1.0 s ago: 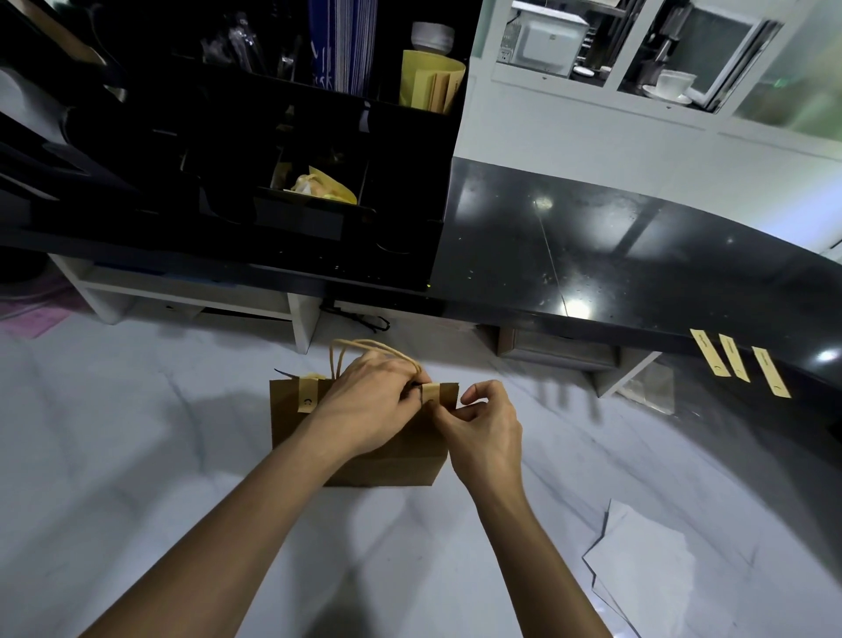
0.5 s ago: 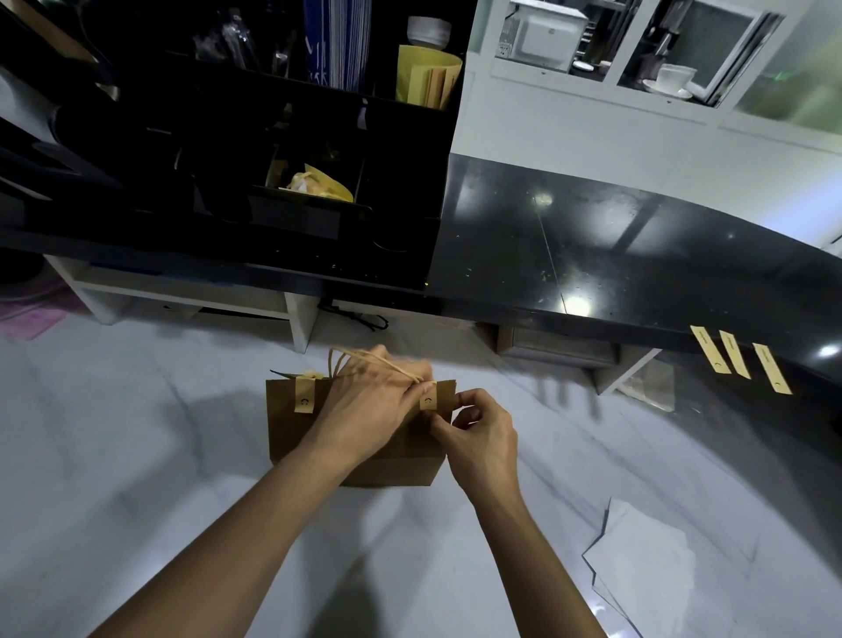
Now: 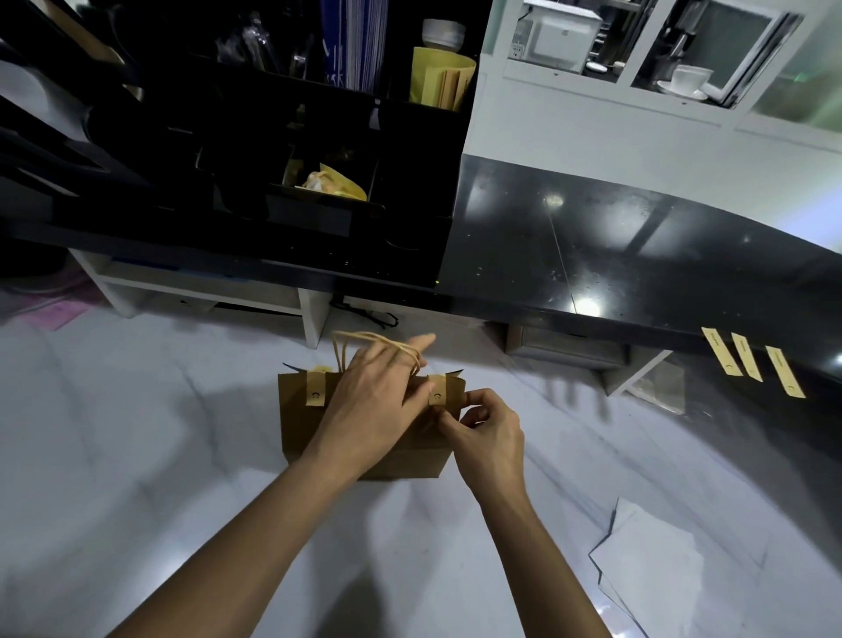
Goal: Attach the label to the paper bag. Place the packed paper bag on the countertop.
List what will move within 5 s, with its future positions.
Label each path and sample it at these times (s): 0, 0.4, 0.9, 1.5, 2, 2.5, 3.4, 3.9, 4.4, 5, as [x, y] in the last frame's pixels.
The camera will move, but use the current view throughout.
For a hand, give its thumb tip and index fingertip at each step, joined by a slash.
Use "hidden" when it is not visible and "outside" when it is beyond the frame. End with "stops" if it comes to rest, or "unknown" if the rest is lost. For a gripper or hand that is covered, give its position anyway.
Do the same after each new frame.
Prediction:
brown paper bag with handles: [371, 426] [377, 427] [371, 429] [365, 423] [392, 426] [475, 467] outside hidden hidden hidden
left hand: [429, 379]/[427, 332] [337, 395]/[340, 374] [298, 428]/[281, 397] [316, 421]/[288, 373] [346, 405]/[334, 348] [413, 424]/[403, 361] outside outside unknown
right hand: [440, 408]/[454, 404] [433, 418]/[455, 404] [421, 444]/[445, 418] [426, 436]/[460, 402] [456, 450]/[500, 414] [537, 509]/[599, 482] outside unknown

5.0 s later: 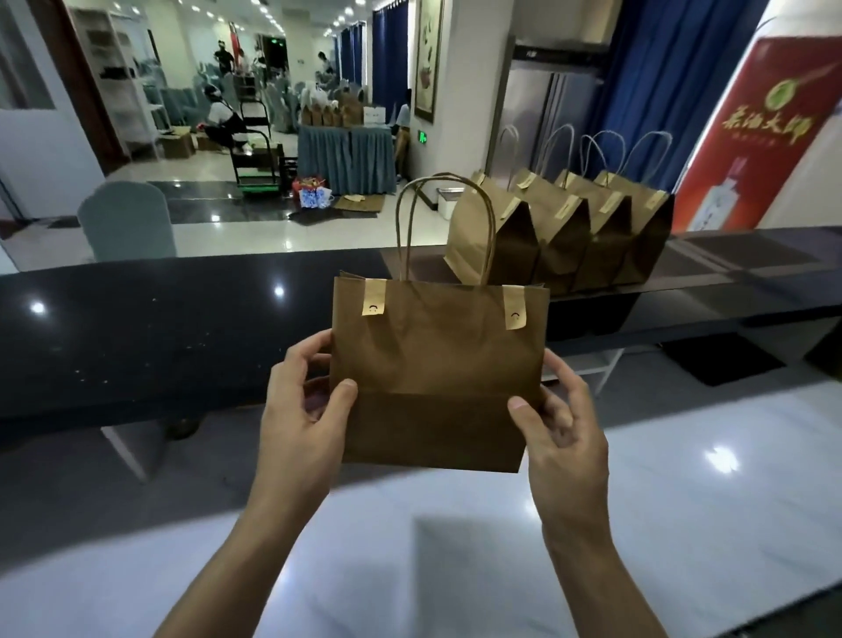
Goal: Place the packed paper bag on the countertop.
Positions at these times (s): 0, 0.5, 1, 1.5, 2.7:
brown paper bag with handles: [437, 376] [457, 284] [462, 265] [464, 253] [450, 232]
left hand: [349, 377]/[340, 331] [388, 289]/[381, 245] [410, 260]/[398, 226] [436, 257]/[430, 232] [413, 275]/[416, 243]
right hand: [515, 396]/[545, 349] [514, 313]/[533, 278] [495, 298]/[507, 270] [464, 287]/[478, 259] [454, 261]/[468, 242]

